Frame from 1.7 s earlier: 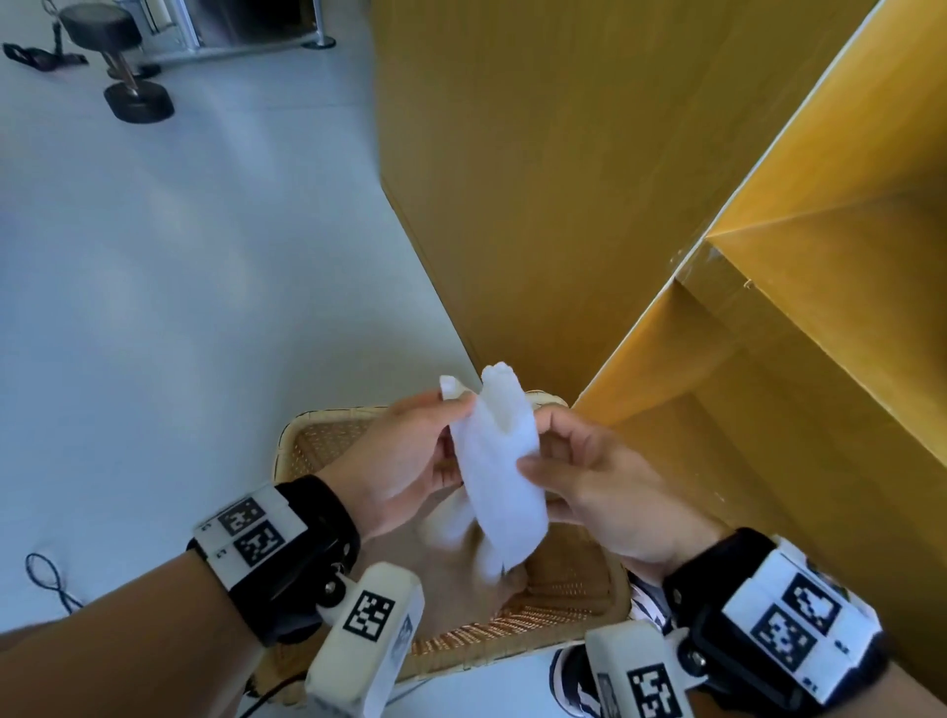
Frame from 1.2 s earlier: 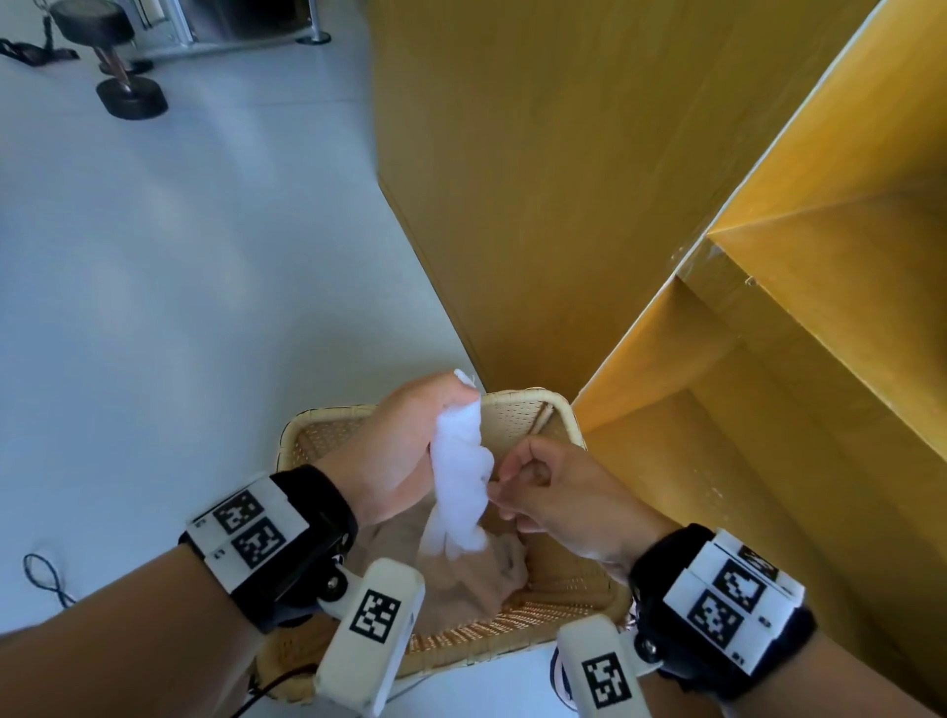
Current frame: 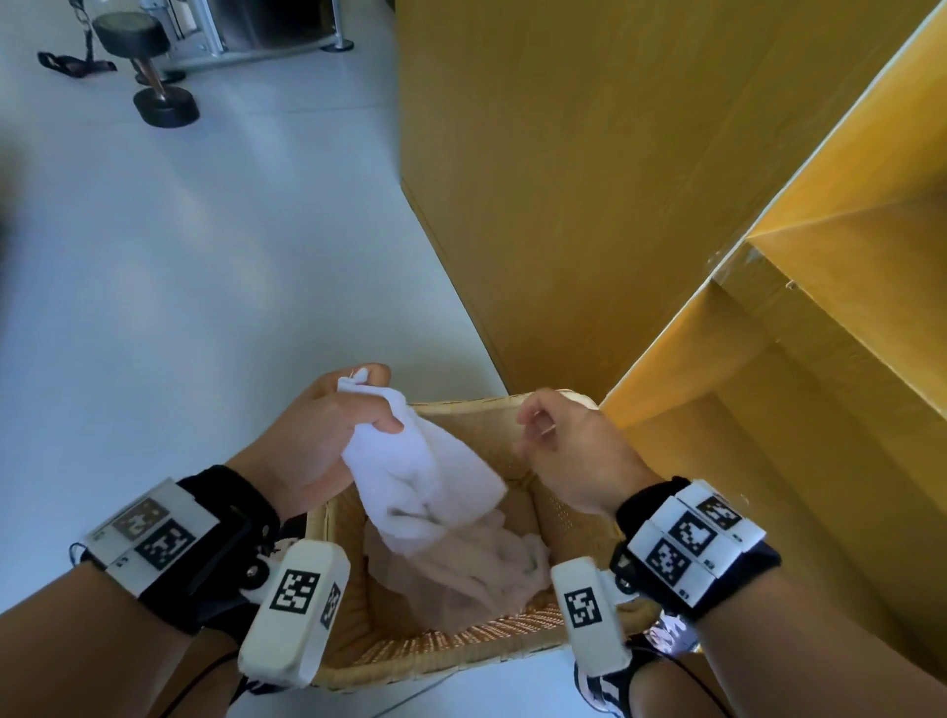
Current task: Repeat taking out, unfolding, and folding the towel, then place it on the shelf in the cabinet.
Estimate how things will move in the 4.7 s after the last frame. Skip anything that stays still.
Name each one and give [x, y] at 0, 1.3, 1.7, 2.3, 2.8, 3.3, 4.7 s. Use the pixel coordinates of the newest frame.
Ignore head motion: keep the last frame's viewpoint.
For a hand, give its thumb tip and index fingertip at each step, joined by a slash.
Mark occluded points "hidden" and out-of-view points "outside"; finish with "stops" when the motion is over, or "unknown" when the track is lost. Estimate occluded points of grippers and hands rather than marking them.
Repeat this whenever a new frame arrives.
white towel: [422, 481] [434, 503] [424, 512] [422, 441] [416, 448] [426, 470] [469, 472]
left hand: [395, 425]/[340, 398] [403, 386]/[442, 443] [408, 406]/[424, 424] [401, 390]/[456, 384] [380, 368]/[414, 376] [436, 368]/[438, 401] [420, 365]/[395, 369]
right hand: [517, 439]/[518, 424] [463, 445]/[435, 430] [461, 477]/[439, 474] [454, 494]/[445, 419] [463, 434]/[444, 436] [441, 478]/[441, 454] [570, 423]/[590, 433]

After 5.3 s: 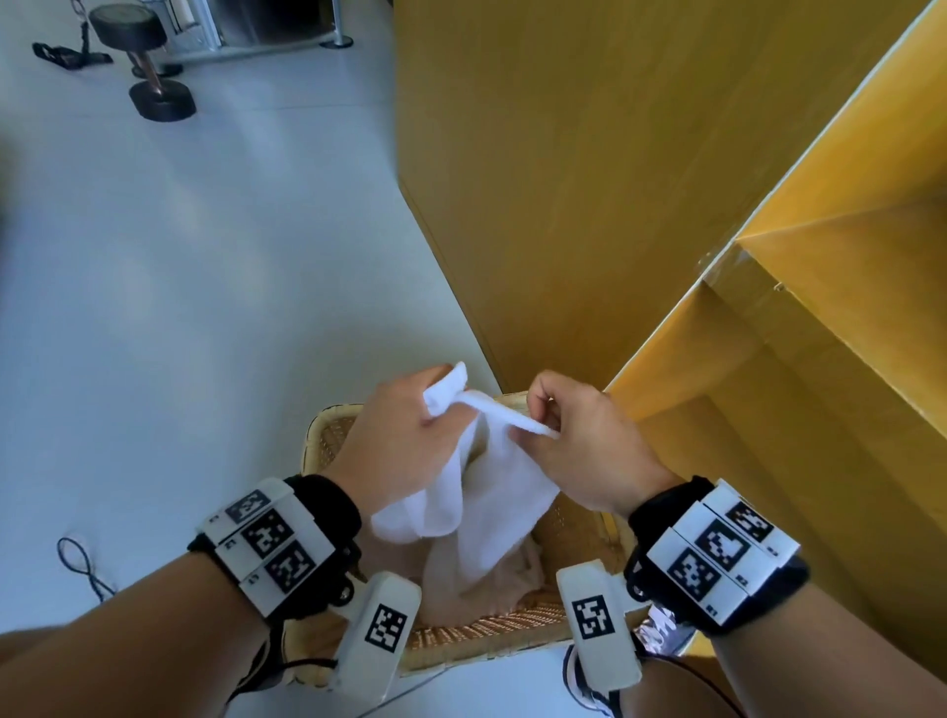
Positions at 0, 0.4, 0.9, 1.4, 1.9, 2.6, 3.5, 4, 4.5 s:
white towel: [476, 481] [475, 452] [456, 439] [461, 475] [496, 483] [490, 484] [488, 486] [493, 479] [513, 493]
left hand: [466, 399]/[431, 414] [402, 350]/[394, 370] [355, 342]/[353, 364] [391, 344]/[401, 363] [492, 378]/[468, 451] [501, 430]/[480, 432] [477, 401]/[497, 409] [457, 378]/[413, 411] [480, 387]/[509, 401]
right hand: [516, 424]/[542, 430] [584, 443]/[572, 436] [621, 472]/[607, 467] [560, 471]/[561, 456] [548, 430]/[541, 421] [565, 425]/[552, 416] [530, 417]/[529, 431] [547, 395]/[544, 411] [532, 392]/[529, 409]

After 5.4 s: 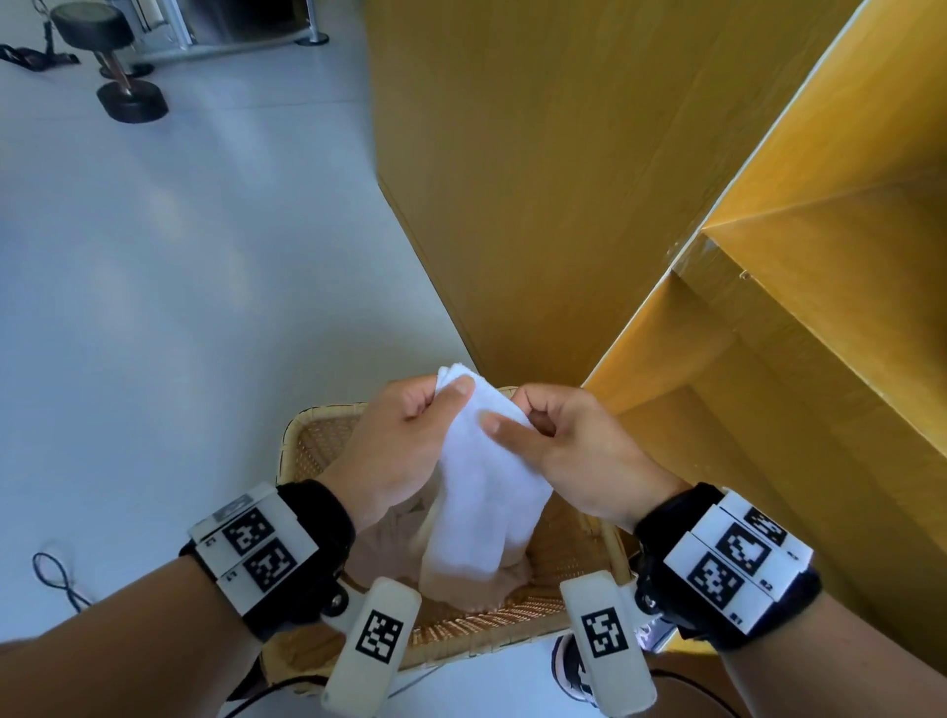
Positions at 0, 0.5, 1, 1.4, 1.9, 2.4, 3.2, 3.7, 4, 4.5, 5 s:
white towel: [481, 486] [459, 480] [437, 483] [444, 481] [452, 491] [470, 520] outside hidden hidden hidden hidden
left hand: [469, 378]/[437, 430] [401, 363]/[368, 414] [322, 358]/[330, 372] [318, 368]/[331, 403] [297, 373]/[301, 391] [193, 283]/[216, 329] unknown
right hand: [490, 416]/[531, 446] [505, 473]/[548, 488] [566, 498]/[591, 502] [596, 487]/[609, 483] [637, 466]/[649, 467] [796, 419]/[814, 453] outside unknown

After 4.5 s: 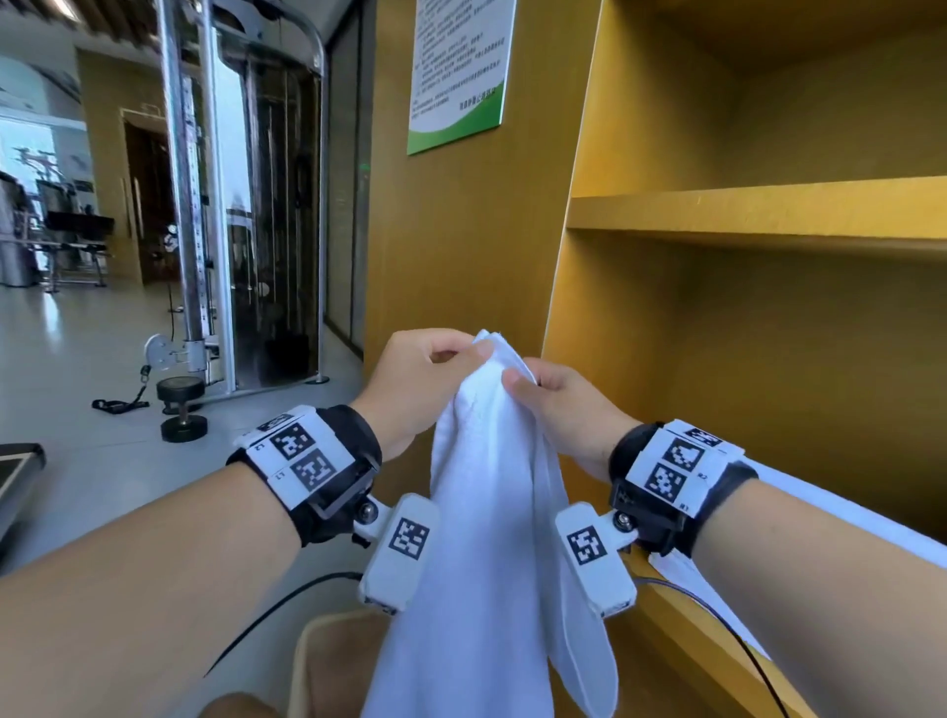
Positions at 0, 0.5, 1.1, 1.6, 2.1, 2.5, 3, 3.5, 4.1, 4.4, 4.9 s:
white towel: [493, 533] [513, 511] [528, 498] [527, 473] [559, 489] [563, 495] [578, 489] [631, 486] [743, 448] [788, 467] [825, 552]
left hand: [483, 346]/[493, 365] [473, 390]/[461, 373] [522, 473]/[489, 488] [504, 554]/[459, 574] [470, 555]/[433, 563] [428, 480]/[407, 504] [414, 387]/[403, 411] [469, 380]/[460, 360] [540, 336]/[533, 338] [607, 318]/[594, 315] [810, 358]/[795, 373]
right hand: [509, 368]/[490, 387] [526, 340]/[508, 347] [545, 315]/[546, 331] [553, 299]/[544, 310] [620, 306]/[605, 318] [680, 328]/[665, 340] [753, 371]/[725, 376] [862, 343]/[837, 364] outside outside [905, 429]/[946, 393]

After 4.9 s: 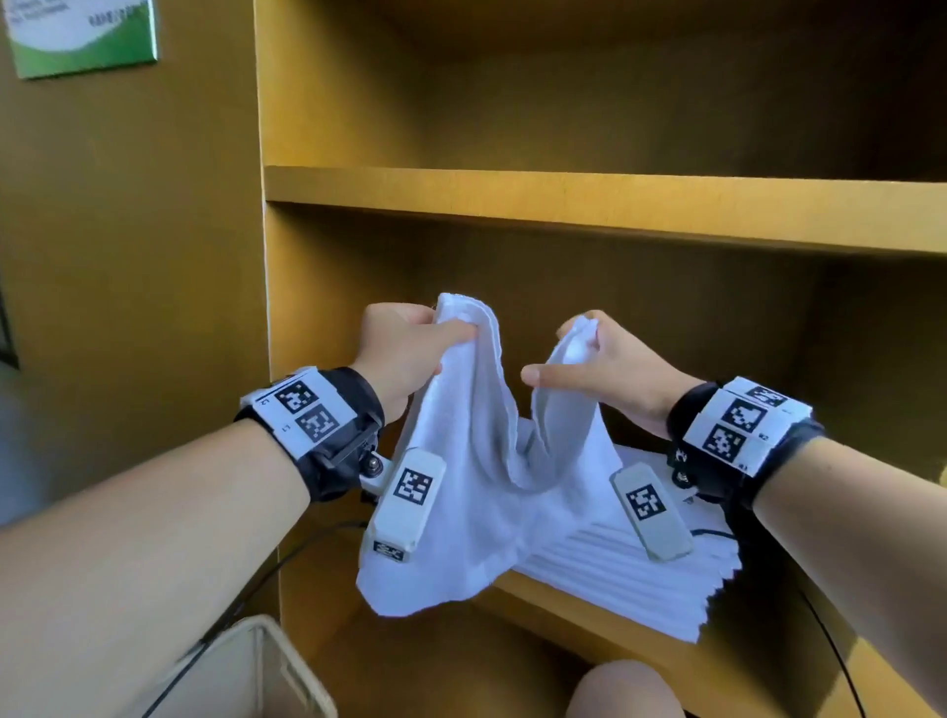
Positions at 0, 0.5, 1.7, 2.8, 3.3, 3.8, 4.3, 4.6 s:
white towel: [496, 481] [484, 454] [482, 455] [412, 511] [443, 430] [516, 416] [578, 391] [585, 378]
left hand: [474, 324]/[465, 338] [480, 321]/[482, 329] [349, 507]/[358, 509] [365, 340]/[340, 365] [294, 318]/[268, 344] [348, 301]/[349, 326] [428, 254]/[433, 261] [456, 255]/[462, 260]
right hand: [520, 376]/[556, 338] [509, 380]/[519, 389] [523, 358]/[535, 368] [443, 385]/[490, 389] [596, 351]/[572, 340] [697, 294]/[690, 294] [781, 258]/[764, 259] [769, 271]/[756, 271]

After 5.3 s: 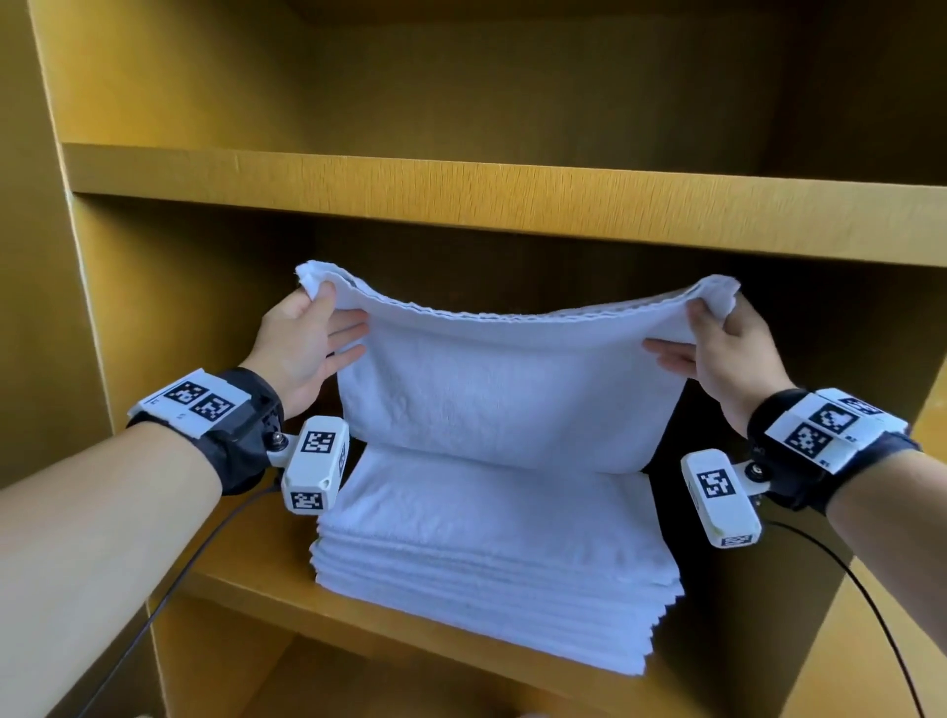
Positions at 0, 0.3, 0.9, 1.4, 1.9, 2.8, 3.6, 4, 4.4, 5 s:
white towel: [511, 385] [505, 415] [500, 520] [495, 524] [493, 504] [490, 509] [502, 475] [507, 443] [507, 466] [495, 499]
left hand: [329, 284]/[351, 287] [317, 324]/[338, 338] [328, 445]/[330, 458] [348, 452]/[351, 469] [362, 431]/[358, 452] [358, 484]/[326, 506] [336, 441]/[353, 446] [341, 366]/[332, 388] [344, 363]/[343, 375] [371, 411]/[358, 431]
right hand: [696, 293]/[685, 291] [708, 334]/[684, 339] [675, 469]/[689, 513] [645, 472]/[650, 494] [624, 451]/[631, 468] [609, 540]/[642, 485] [660, 477]/[651, 463] [668, 395]/[674, 399] [664, 394]/[670, 396] [623, 451]/[629, 472]

